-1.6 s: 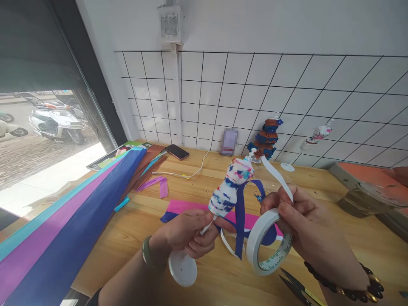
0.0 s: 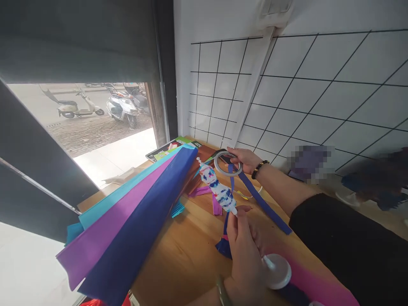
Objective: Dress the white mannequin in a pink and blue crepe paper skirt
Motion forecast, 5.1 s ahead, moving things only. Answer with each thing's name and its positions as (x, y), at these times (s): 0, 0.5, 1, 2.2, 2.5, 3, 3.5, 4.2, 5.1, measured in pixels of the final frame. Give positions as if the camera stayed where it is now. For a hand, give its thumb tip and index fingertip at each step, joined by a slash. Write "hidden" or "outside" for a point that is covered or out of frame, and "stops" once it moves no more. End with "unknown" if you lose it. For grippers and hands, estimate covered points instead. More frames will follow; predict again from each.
white mini mannequin with colored paper scraps: (224, 196) (223, 195) (289, 218) (350, 268) (348, 268) (356, 273) (351, 270) (343, 265) (360, 284)
roll of white double-sided tape: (228, 163) (269, 205) outside outside outside outside outside outside outside
narrow dark blue crepe paper strip: (245, 180) (236, 180) stops
left hand: (242, 206)/(249, 213) (241, 205)/(244, 208) (299, 237)/(299, 246) outside/(329, 302) outside/(330, 304) outside/(334, 305) (362, 296)/(334, 304) (346, 278)/(325, 297) (342, 284)/outside

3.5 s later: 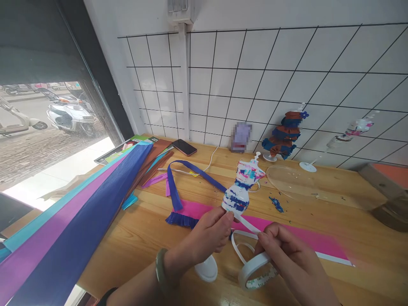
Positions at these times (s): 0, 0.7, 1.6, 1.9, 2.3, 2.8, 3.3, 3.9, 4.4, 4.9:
white mini mannequin with colored paper scraps: (237, 200) (234, 198) (240, 206) (242, 209) (244, 212) (241, 211) (238, 208) (244, 216) (247, 224) (241, 215)
roll of white double-sided tape: (258, 271) (256, 269) (259, 269) (259, 274) (260, 277) (262, 276) (264, 265) (265, 281) (268, 294) (285, 305)
left hand: (236, 212)/(230, 225) (232, 205)/(227, 224) (229, 210)/(230, 236) (231, 213)/(233, 240) (233, 216)/(234, 245) (232, 216)/(230, 242) (228, 211)/(230, 237) (232, 220)/(230, 248) (238, 227)/(234, 258) (231, 218)/(231, 248)
right hand: (259, 231)/(267, 253) (255, 232)/(262, 251) (252, 231)/(261, 250) (252, 229)/(259, 247) (252, 230)/(259, 248) (255, 234)/(264, 254) (256, 239)/(265, 257) (253, 232)/(259, 250) (254, 237)/(257, 253) (263, 242)/(269, 263)

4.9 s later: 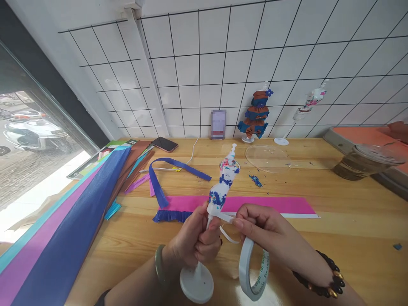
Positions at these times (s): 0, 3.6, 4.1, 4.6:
white mini mannequin with colored paper scraps: (217, 198) (230, 220) stops
roll of white double-sided tape: (254, 268) (263, 265) stops
left hand: (209, 203)/(209, 230) (217, 231)/(233, 220) (221, 233)/(231, 221) (218, 227)/(229, 221)
right hand: (233, 218)/(243, 235) (235, 227)/(233, 242) (236, 230)/(238, 243) (233, 231)/(230, 242)

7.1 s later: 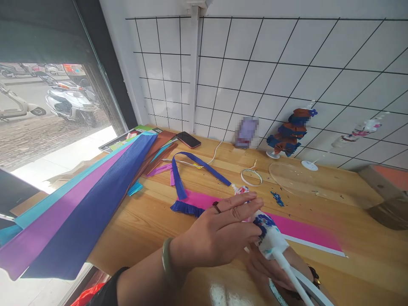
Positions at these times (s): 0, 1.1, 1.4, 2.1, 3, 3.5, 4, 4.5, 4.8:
white mini mannequin with colored paper scraps: (268, 233) (266, 221) (266, 222) (261, 225) (259, 219) (257, 207) (256, 202) (245, 190) (242, 187)
roll of white double-sided tape: (298, 291) (294, 283) (294, 283) (291, 282) (279, 282) (269, 264) (258, 259) (254, 237) (257, 234)
left hand: (252, 237)/(258, 235) (251, 236)/(257, 235) (249, 236)/(257, 235) (246, 235)/(255, 232) (248, 213)/(239, 225) (253, 229)/(244, 235) (246, 215)/(243, 217) (231, 200)/(232, 200) (228, 197)/(229, 193)
right hand: (269, 252)/(252, 256) (270, 236)/(265, 252) (269, 236)/(264, 250) (258, 240)/(257, 255) (257, 232)/(250, 239) (256, 219)/(258, 231) (257, 216)/(251, 218) (254, 219)/(245, 224) (254, 221)/(245, 220)

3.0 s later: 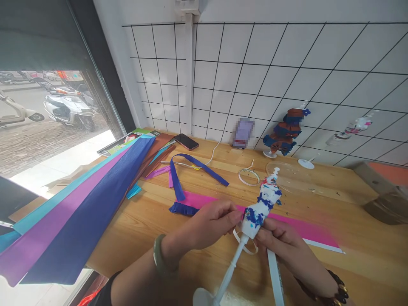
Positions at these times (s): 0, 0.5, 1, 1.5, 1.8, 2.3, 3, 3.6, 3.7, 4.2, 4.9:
white mini mannequin with colored paper scraps: (255, 218) (253, 206) (252, 201) (242, 189) (238, 187) (233, 181) (244, 191) (253, 198) (253, 201) (251, 200) (246, 196)
roll of white double-sided tape: (275, 279) (266, 261) (255, 257) (251, 235) (253, 233) (249, 243) (260, 236) (263, 238) (264, 237) (264, 235) (264, 248)
left hand: (243, 212)/(235, 224) (248, 227)/(240, 233) (243, 214)/(240, 217) (228, 200)/(229, 200) (225, 197)/(226, 192) (220, 193)/(223, 195) (235, 203)/(229, 217) (245, 211)/(238, 230) (245, 213)/(238, 234) (247, 214)/(241, 223) (245, 212)/(239, 219)
right hand: (253, 231)/(247, 238) (253, 217)/(255, 229) (252, 214)/(248, 217) (250, 218)/(242, 223) (250, 219)/(242, 219) (245, 235)/(235, 225) (254, 214)/(250, 225) (257, 214)/(256, 229) (257, 215)/(255, 224) (255, 216)/(257, 223) (260, 214)/(254, 212)

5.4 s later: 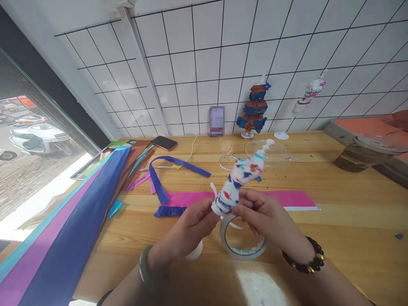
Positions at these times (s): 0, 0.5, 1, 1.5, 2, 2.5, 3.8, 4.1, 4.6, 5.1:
white mini mannequin with colored paper scraps: (228, 197) (236, 220) (234, 219) (231, 188) (227, 189) (217, 182) (205, 175) (207, 175) (209, 177) (215, 182)
roll of white double-sided tape: (243, 236) (243, 253) (241, 256) (246, 238) (240, 243) (232, 233) (215, 241) (231, 231) (233, 222) (238, 229)
left hand: (221, 212)/(227, 215) (220, 232)/(223, 225) (210, 201)/(216, 210) (214, 238)/(226, 244) (220, 207)/(225, 208) (208, 196)/(209, 209) (197, 190)/(197, 203) (199, 192)/(195, 207) (201, 195)/(198, 207) (207, 199)/(199, 213)
right hand: (228, 206)/(223, 198) (232, 224)/(244, 239) (230, 228)/(237, 246) (230, 197)/(239, 213) (226, 199)/(228, 211) (222, 210)/(220, 214) (218, 232)/(216, 250) (223, 209)/(226, 224) (225, 206)/(231, 219) (228, 205)/(245, 224)

